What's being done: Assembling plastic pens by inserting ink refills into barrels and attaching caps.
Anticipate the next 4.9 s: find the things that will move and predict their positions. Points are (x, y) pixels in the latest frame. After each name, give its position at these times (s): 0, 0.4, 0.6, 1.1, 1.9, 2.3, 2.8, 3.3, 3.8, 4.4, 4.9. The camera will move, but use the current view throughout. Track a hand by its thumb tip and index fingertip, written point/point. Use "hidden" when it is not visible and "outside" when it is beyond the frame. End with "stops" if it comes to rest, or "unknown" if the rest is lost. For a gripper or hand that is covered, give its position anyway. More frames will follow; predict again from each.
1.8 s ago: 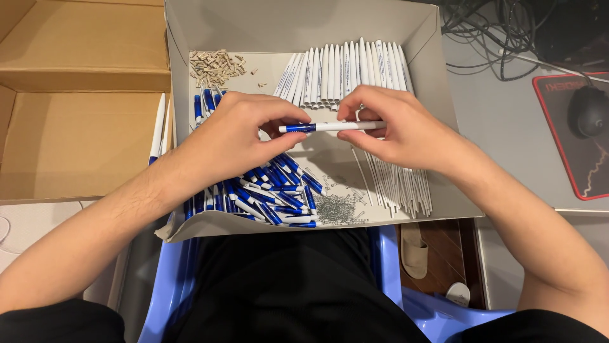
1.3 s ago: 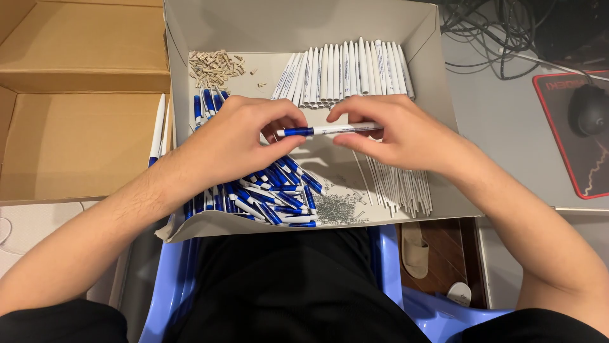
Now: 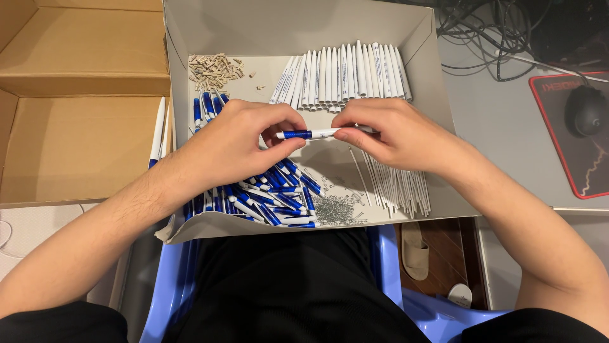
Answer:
left hand: (301, 144)/(303, 136) (300, 141)/(302, 133) (300, 142)/(302, 135) (302, 157)/(307, 149) (284, 145)/(288, 136) (286, 144)/(291, 136) (285, 143)/(290, 135) (287, 145)/(290, 137) stops
right hand: (338, 136)/(336, 136) (340, 142)/(336, 126) (340, 135)/(339, 135) (342, 137)/(347, 157) (356, 133)/(349, 141) (352, 138)/(348, 133) (352, 141)/(347, 130) (349, 143)/(340, 131) (354, 130)/(348, 148) (352, 138)/(342, 142) (352, 139)/(350, 133)

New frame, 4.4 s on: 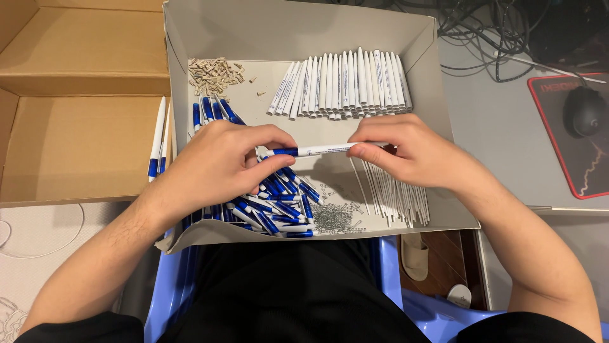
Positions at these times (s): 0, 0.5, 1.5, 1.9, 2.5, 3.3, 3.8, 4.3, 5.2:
white pen with blue cap: (324, 149) (324, 146) (295, 114) (65, 78) (151, 139) stops
thin ink refill: hidden hidden hidden hidden hidden hidden hidden (353, 132) (323, 149)
left hand: (290, 162)/(294, 155) (290, 161)/(293, 150) (258, 129)/(268, 106) (80, 132)/(69, 125) (153, 167)/(135, 179) (277, 124)/(276, 121) (307, 177)/(307, 177) (299, 182)/(299, 184) (309, 120)/(310, 123)
right hand: (352, 151)/(342, 154) (352, 152)/(350, 145) (357, 151)/(346, 144) (352, 155)/(344, 159) (354, 164)/(354, 168) (353, 166)/(371, 173) (356, 167)/(360, 165) (348, 139)/(352, 141) (333, 144)/(318, 154)

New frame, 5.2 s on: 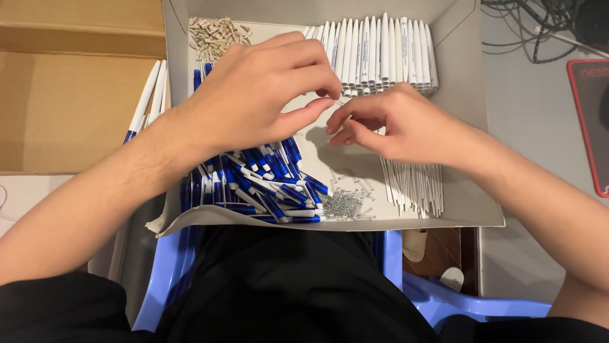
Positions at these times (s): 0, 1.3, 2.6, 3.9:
thin ink refill: (338, 130) (334, 138) (343, 132) (341, 142)
small metal spring: (340, 100) hidden (344, 129) (340, 141)
left hand: (325, 94)/(327, 98) (332, 123)/(354, 124) (284, 68)/(274, 66) (305, 77)/(285, 85)
right hand: (350, 125)/(332, 135) (340, 140)/(334, 142) (340, 143)/(325, 142) (338, 152)/(324, 152)

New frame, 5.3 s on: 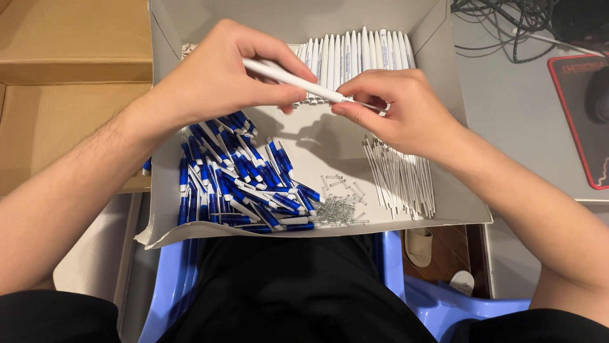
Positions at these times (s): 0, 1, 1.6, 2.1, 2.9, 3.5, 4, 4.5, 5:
white pen barrel: (295, 81) (330, 110) (324, 130) stops
small beige plastic plunger: hidden hidden (260, 77) (281, 89) (336, 120) (332, 118) stops
blue pen cap with white clip: hidden hidden hidden hidden hidden hidden hidden (234, 98) (309, 86)
left hand: (307, 95)/(316, 87) (318, 132)/(322, 119) (255, 79)/(251, 72) (263, 52)/(276, 52) (332, 121)/(339, 118) (326, 119)/(330, 112) (236, 87)/(242, 78) (233, 114)/(239, 110) (305, 96)/(316, 85)
right hand: (335, 109)/(335, 106) (333, 113)/(328, 106) (331, 133)/(324, 122) (329, 135)/(323, 125) (330, 134)/(326, 128) (330, 135)/(333, 131) (330, 135)/(322, 123) stops

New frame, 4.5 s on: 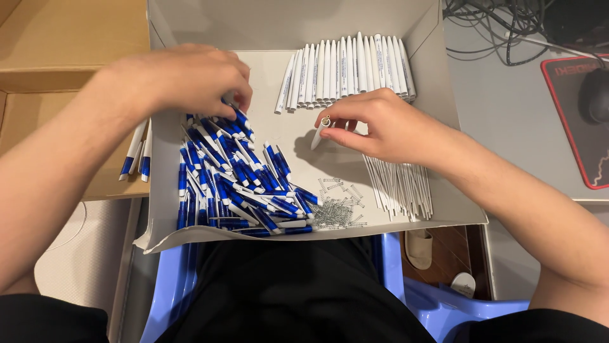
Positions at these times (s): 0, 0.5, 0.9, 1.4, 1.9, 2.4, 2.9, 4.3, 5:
white pen barrel: (319, 133) (319, 133) (319, 134) (317, 137) (331, 115) (359, 117) (352, 119) (350, 123) (351, 124)
blue pen cap with white clip: (231, 102) (303, 89) (322, 101) (320, 112) (303, 94) (290, 122) (290, 127) stops
left hand: (230, 117)/(236, 114) (299, 99)/(310, 88) (311, 110)/(325, 106) (309, 119)/(323, 117) (294, 102)/(310, 97) (290, 137)/(296, 114) (292, 138)/(300, 116) (297, 136)/(296, 122) (297, 136)/(295, 120)
right hand: (326, 138)/(318, 125) (324, 136)/(321, 128) (325, 136)/(338, 138) (324, 137)/(327, 137) (329, 123)/(323, 120) (364, 127)/(352, 115) (369, 125)/(349, 115) (356, 129)/(353, 124) (353, 135)/(348, 122)

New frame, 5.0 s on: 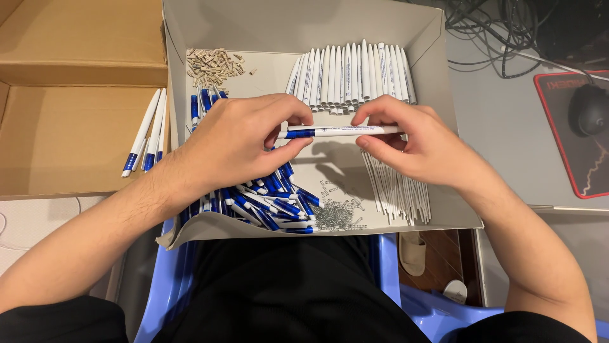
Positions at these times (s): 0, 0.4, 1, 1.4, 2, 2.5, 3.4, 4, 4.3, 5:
white pen barrel: (358, 131) (357, 134) (358, 132) (358, 131) (359, 133) (358, 137) (358, 133) (355, 128) (354, 135) (350, 140)
blue pen cap with white clip: (298, 133) (300, 136) (299, 134) (299, 132) (299, 135) (299, 137) (297, 134) (290, 130) (292, 137) (291, 144)
left hand: (306, 140)/(305, 124) (307, 142)/(307, 128) (307, 141)/(306, 126) (308, 139)/(301, 128) (309, 141)/(301, 130) (310, 142)/(300, 132) (309, 141)/(299, 129) (301, 139)/(296, 123) (283, 145)/(295, 132) (285, 154)/(297, 133)
right hand: (360, 141)/(355, 128) (365, 134)/(358, 145) (363, 135)/(361, 139) (362, 139)/(358, 137) (365, 137)/(356, 138) (368, 129)/(372, 156) (364, 141)/(362, 135) (382, 136)/(376, 135) (381, 141)/(372, 141) (373, 145)/(370, 139)

